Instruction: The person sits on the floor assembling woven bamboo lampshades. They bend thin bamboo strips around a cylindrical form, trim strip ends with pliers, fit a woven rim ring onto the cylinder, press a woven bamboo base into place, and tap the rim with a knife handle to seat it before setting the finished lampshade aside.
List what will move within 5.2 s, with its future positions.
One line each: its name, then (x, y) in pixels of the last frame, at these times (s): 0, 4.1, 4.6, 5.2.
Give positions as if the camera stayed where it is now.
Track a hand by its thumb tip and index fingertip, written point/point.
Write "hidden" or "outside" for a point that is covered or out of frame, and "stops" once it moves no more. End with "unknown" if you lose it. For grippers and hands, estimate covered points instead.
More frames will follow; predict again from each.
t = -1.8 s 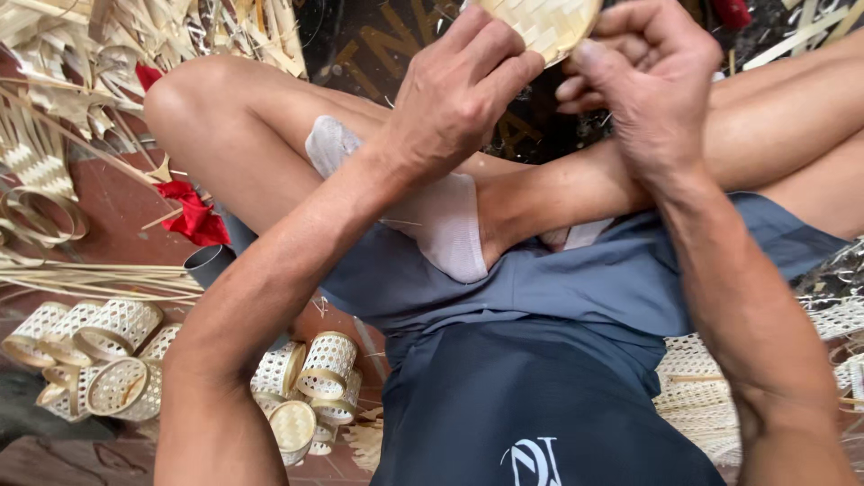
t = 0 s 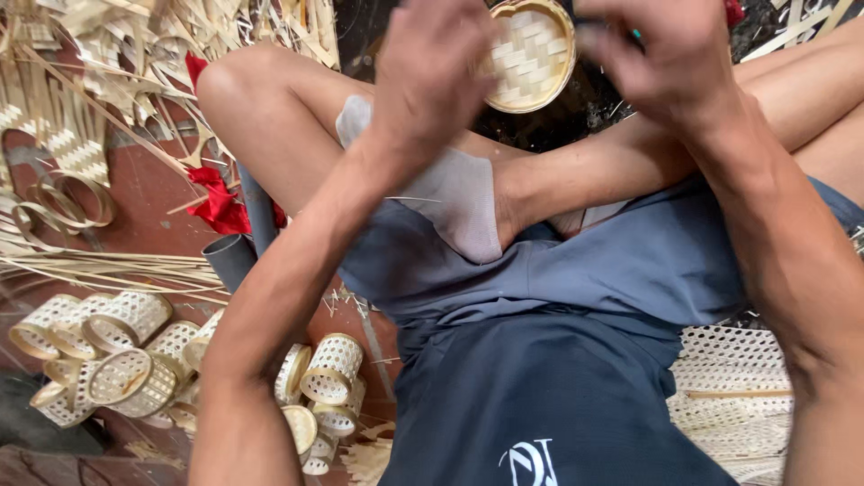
woven bamboo cylindrical lampshade: (524, 54) (538, 87) (543, 70) (543, 70)
left hand: (490, 77)/(485, 44) (502, 69)/(531, 24) (504, 21)/(483, 38) (498, 52)/(510, 19)

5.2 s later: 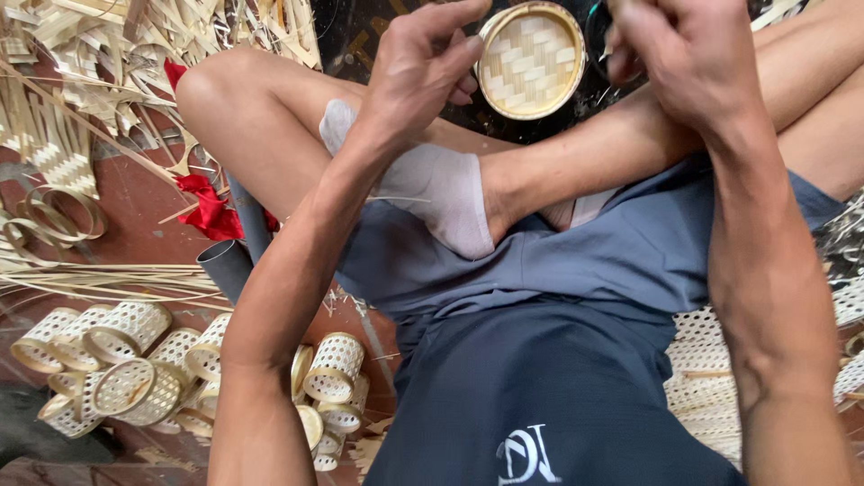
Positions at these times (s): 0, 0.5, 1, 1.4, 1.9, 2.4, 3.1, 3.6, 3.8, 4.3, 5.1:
woven bamboo cylindrical lampshade: (531, 61) (525, 52) (532, 53) (538, 37) (492, 8) (514, 15) (535, 17) (535, 17) (574, 42) (575, 60) (572, 67)
knife with red wooden handle: hidden hidden hidden hidden outside outside outside outside outside (723, 95) (622, 109)
left hand: (481, 44)/(492, 10) (531, 119)/(520, 114) (529, 128)/(522, 117) (490, 24)/outside (448, 28)/outside (477, 34)/outside (478, 38)/(467, 2) (511, 46)/outside (527, 51)/outside (541, 68)/(543, 41) (548, 80)/(549, 55)
right hand: (608, 10)/(603, 15) (567, 106)/(570, 86) (569, 105)/(568, 83) (595, 31)/(572, 32) (549, 31)/outside (562, 14)/(558, 15) outside outside outside (736, 130)/(785, 96) (633, 98)/(646, 93)

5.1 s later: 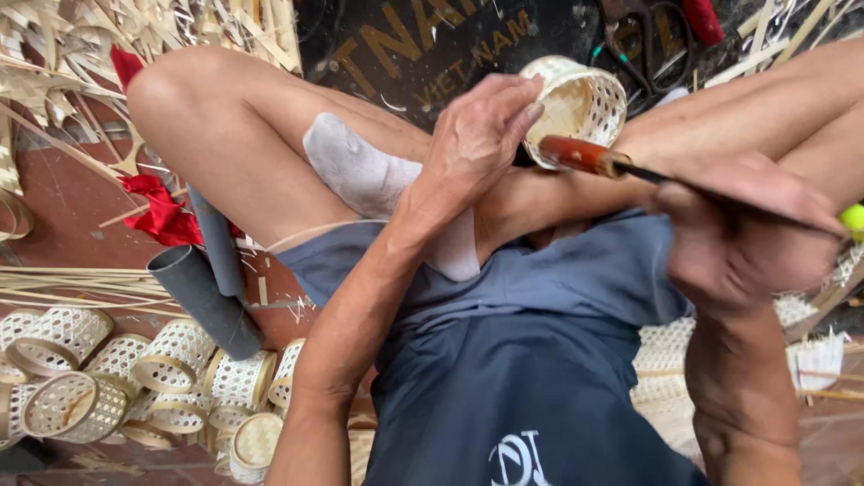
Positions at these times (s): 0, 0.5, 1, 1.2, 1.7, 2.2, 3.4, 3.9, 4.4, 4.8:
woven bamboo cylindrical lampshade: (572, 111) (570, 117) (577, 121) (578, 122) (579, 128) (533, 81) (547, 70) (550, 65) (549, 65) (547, 74)
knife with red wooden handle: (624, 166) (609, 135) (601, 159) (627, 152) (697, 182) (679, 227) (612, 80) (592, 90) (578, 77) (626, 75)
left hand: (537, 104)/(539, 79) (540, 101)/(539, 78) (539, 98)/(537, 80) (538, 88)/(533, 65) (526, 76)/(536, 57) (492, 157)/(493, 131) (545, 90)/(539, 99) (549, 90)/(534, 104) (542, 100)/(528, 110) (539, 100)/(524, 113)
right hand: (628, 147)/(642, 146) (625, 152)/(653, 145) (621, 147)/(633, 152) (657, 151)/(669, 152) (763, 212)/(765, 191) (795, 308)/(751, 253) (653, 100)/(668, 82) (600, 108)/(617, 96) (602, 93)/(610, 83) (663, 73)/(657, 65)

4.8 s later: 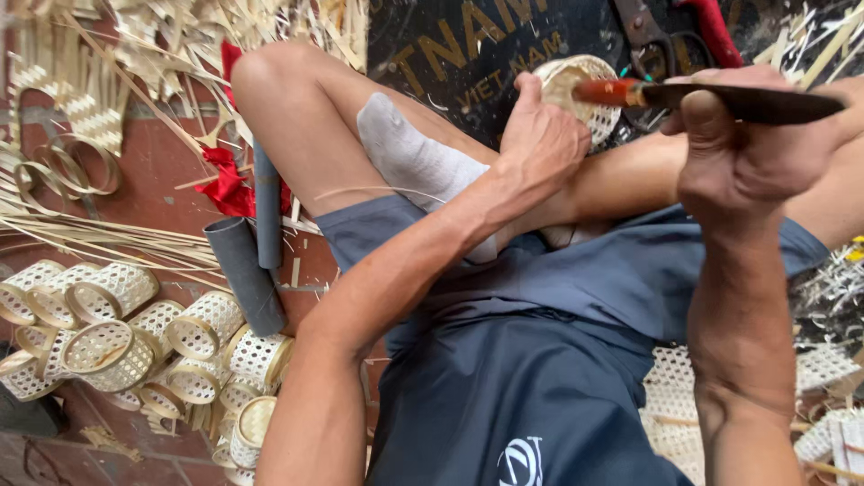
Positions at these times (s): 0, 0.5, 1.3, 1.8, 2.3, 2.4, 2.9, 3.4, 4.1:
woven bamboo cylindrical lampshade: (578, 99) (573, 109) (567, 111) (570, 134) (570, 161) (572, 174) (573, 204) (583, 213) (719, 441)
knife with red wooden handle: (645, 94) (629, 114) (836, 62) (703, 65) (688, 97) (688, 98) (686, 109) stops
left hand: (570, 131)/(556, 142) (569, 135)/(557, 148) (550, 156)/(549, 154) (532, 153)/(535, 113) (524, 207)/(519, 158) (518, 218)/(516, 167) (508, 266)/(503, 198) (520, 282)/(519, 212) (646, 313)/(682, 329)
right hand: (677, 91)/(672, 85) (626, 111)/(642, 108) (644, 123)/(664, 97) (494, 180)/(493, 160) (515, 146)/(516, 122) (514, 147)/(517, 121) (514, 149)/(520, 119) (572, 153)/(590, 117) outside

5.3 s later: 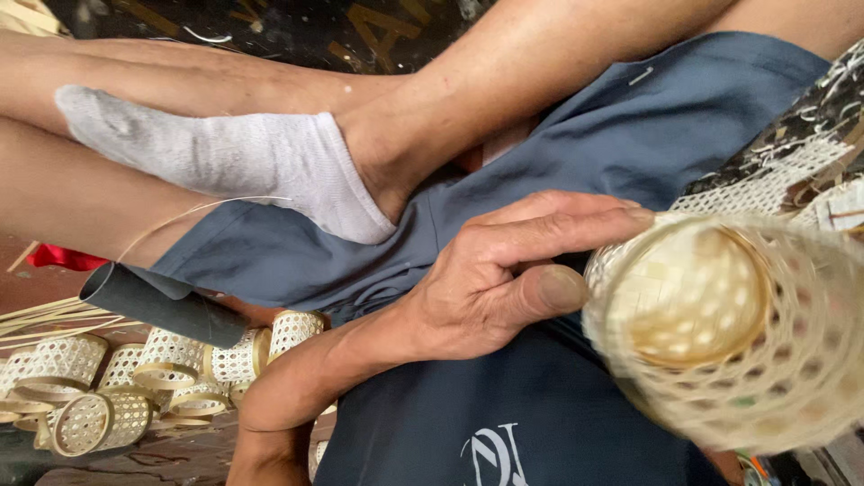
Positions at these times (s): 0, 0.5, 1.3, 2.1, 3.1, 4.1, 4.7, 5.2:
woven bamboo cylindrical lampshade: (722, 328) (577, 145) (447, 148) (440, 115) (385, 98) outside outside outside
left hand: (587, 297)/(619, 241) (510, 240)/(479, 156) (391, 193)/(370, 161) (467, 219)/(352, 116) (332, 181)/outside outside outside outside
right hand: (747, 276)/(780, 235) (619, 154)/(588, 134) (468, 183)/(483, 89) (456, 141)/(479, 89) (408, 198)/(372, 181) outside outside outside

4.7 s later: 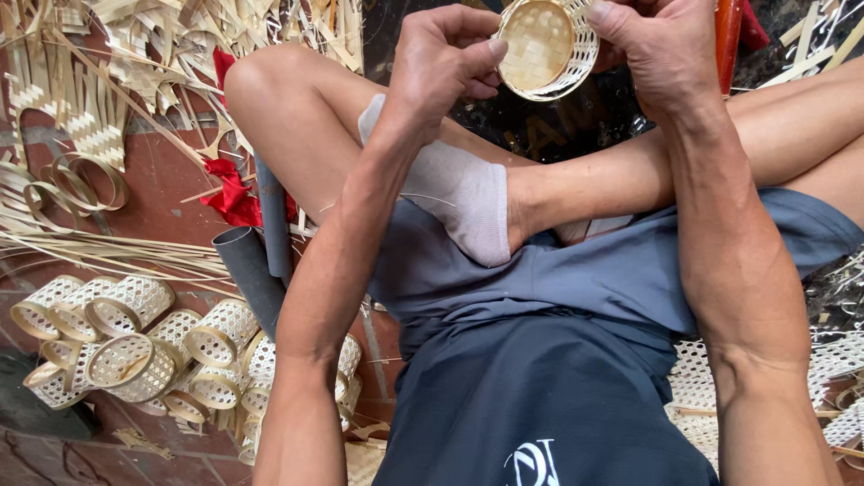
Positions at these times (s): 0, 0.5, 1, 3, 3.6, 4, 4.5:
woven bamboo cylindrical lampshade: (547, 46) (547, 55) (546, 74) hidden hidden (526, 45) (543, 62)
left hand: (503, 39)/(504, 25) (518, 110)/(514, 56) (511, 112)/(502, 101) unknown
right hand: (598, 13)/(596, 23) (608, 65)/(611, 42) (576, 88)/(600, 91) unknown

